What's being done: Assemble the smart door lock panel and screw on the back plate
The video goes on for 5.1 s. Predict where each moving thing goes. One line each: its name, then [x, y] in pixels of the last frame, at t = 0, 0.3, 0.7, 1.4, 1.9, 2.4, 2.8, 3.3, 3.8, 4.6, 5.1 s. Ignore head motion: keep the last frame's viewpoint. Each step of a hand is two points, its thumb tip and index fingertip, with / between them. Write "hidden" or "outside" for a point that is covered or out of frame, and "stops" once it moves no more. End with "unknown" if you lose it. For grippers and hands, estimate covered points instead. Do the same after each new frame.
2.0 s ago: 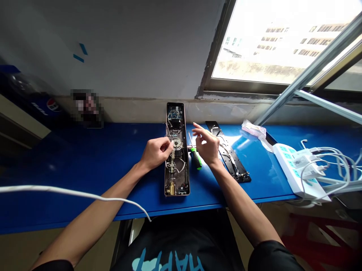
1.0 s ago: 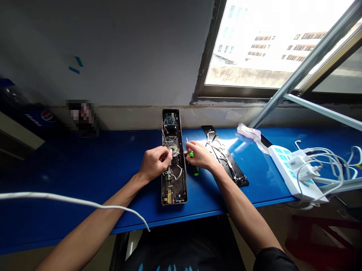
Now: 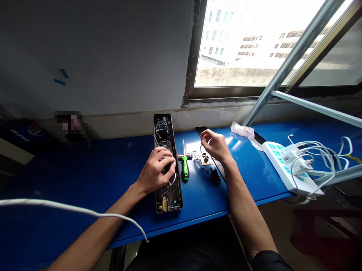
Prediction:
smart door lock panel: [167, 163] [167, 163] [168, 164] [167, 174] [179, 189] stops
green and black screwdriver: [185, 162] [185, 162] [187, 163] [195, 135] [204, 137] [204, 141] [202, 143] [203, 142] [206, 141] [208, 137] [208, 137]
left hand: [175, 164]/[178, 163] [175, 164]/[178, 164] [160, 146]/[159, 136] [159, 141]/[157, 128] [167, 154]/[168, 139] [170, 158]/[171, 143] [171, 160]/[171, 144] [172, 158]/[172, 143] [170, 160]/[169, 144] [180, 147]/[185, 146] [182, 152]/[188, 150]
right hand: [203, 140]/[201, 139] [188, 155]/[192, 157] [184, 159]/[191, 159] [196, 135]/[200, 134] [207, 129]/[215, 122] [201, 135]/[208, 127] [199, 135]/[205, 127] [200, 136]/[206, 127] [203, 134]/[211, 125] [205, 128]/[212, 120] [205, 130]/[211, 123]

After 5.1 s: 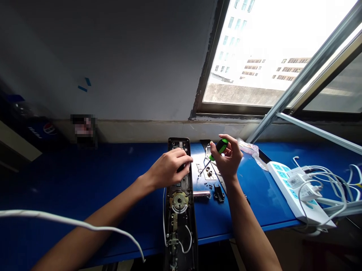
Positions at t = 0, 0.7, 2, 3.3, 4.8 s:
green and black screwdriver: [215, 154] [219, 152] [211, 125] [195, 116] [171, 118]
small black screw: hidden hidden [181, 152] [172, 145] hidden
left hand: [189, 165]/[194, 164] [192, 168]/[197, 167] [182, 161]/[181, 159] [174, 149]/[173, 150] [173, 155]/[174, 141]
right hand: [212, 145]/[219, 139] [218, 142]/[225, 136] [206, 112]/[221, 108] [191, 124]/[208, 80] [172, 126]/[171, 95]

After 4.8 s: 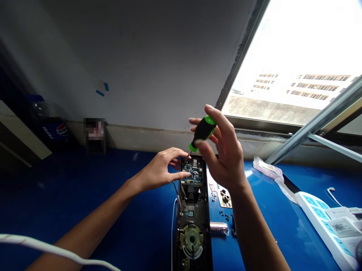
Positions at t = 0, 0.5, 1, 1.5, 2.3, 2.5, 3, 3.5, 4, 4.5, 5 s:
green and black screwdriver: [199, 138] [200, 143] [206, 147] [204, 147] [203, 146] [203, 143] [202, 144] [207, 145] [202, 142] [203, 147] [199, 139]
right hand: [198, 146]/[207, 110] [209, 145]/[208, 121] [206, 147]/[209, 129] [207, 147]/[204, 129] [200, 149]/[198, 128] [209, 146]/[201, 119] [204, 146]/[198, 126] [206, 147]/[205, 126] [211, 144]/[203, 119] [197, 150]/[198, 130] [199, 144]/[197, 121]

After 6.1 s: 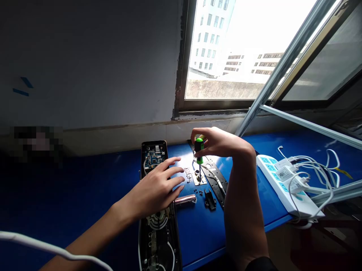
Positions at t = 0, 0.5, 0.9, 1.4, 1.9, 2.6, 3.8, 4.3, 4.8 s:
green and black screwdriver: [200, 155] [191, 137] [179, 130] [180, 128] [175, 127] [164, 133] [156, 134] stops
small black screw: hidden [182, 180] [161, 168] [159, 168] [157, 161] hidden hidden hidden hidden
left hand: [182, 187]/[186, 184] [161, 171]/[174, 167] [166, 175]/[169, 173] [165, 176]/[170, 169] [164, 175]/[168, 157] [161, 173]/[165, 158] [164, 176]/[165, 158] stops
right hand: [194, 156]/[194, 146] [186, 129]/[187, 112] [175, 120]/[182, 103] [176, 117]/[184, 100] [172, 132]/[174, 97] [164, 139]/[155, 113] [164, 130]/[146, 108] [156, 136]/[143, 119] [164, 132]/[144, 111]

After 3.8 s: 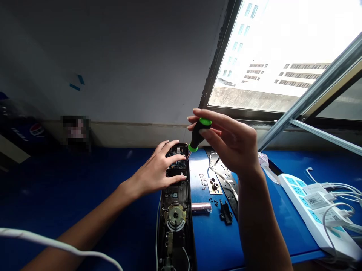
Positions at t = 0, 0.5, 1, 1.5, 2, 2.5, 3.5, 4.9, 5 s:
green and black screwdriver: [197, 137] [197, 140] [197, 138] [199, 144] [200, 142] [200, 142] [208, 156] [222, 135] [223, 135]
left hand: [184, 178]/[186, 160] [184, 178]/[187, 160] [184, 177]/[187, 160] [184, 177]/[187, 161] [184, 178]/[186, 161] [185, 178]/[187, 161] [199, 189]/[202, 183] [188, 175]/[194, 174] [187, 175]/[194, 170]
right hand: [203, 133]/[194, 112] [196, 139]/[191, 121] [204, 136]/[193, 114] [200, 145]/[199, 127] [211, 138]/[201, 114] [201, 147]/[194, 121] [204, 157]/[205, 146] [221, 122]/[231, 104] [221, 123]/[232, 104]

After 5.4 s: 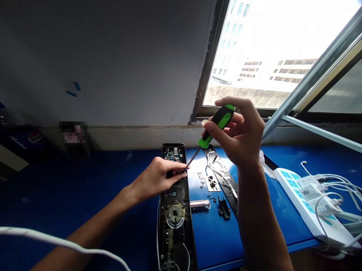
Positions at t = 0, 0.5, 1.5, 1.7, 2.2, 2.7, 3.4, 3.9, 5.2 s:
green and black screwdriver: [210, 135] [206, 129] [191, 131] [194, 134] [193, 133] [191, 135] [194, 134] [194, 134] [209, 160]
small black screw: [185, 169] [184, 162] hidden hidden hidden hidden hidden hidden hidden
left hand: [186, 176]/[192, 171] [188, 175]/[187, 153] [189, 180]/[183, 149] [189, 180]/[182, 149] [188, 179]/[182, 149] [187, 175]/[182, 150] [186, 171]/[182, 150] [185, 169]/[182, 150] [196, 183]/[202, 176]
right hand: [204, 127]/[216, 108] [201, 132]/[213, 94] [198, 128]/[191, 103] [199, 129]/[194, 108] [204, 125]/[194, 106] [197, 129]/[194, 111] [197, 129]/[193, 110] [197, 127]/[193, 111] [205, 160]/[205, 148]

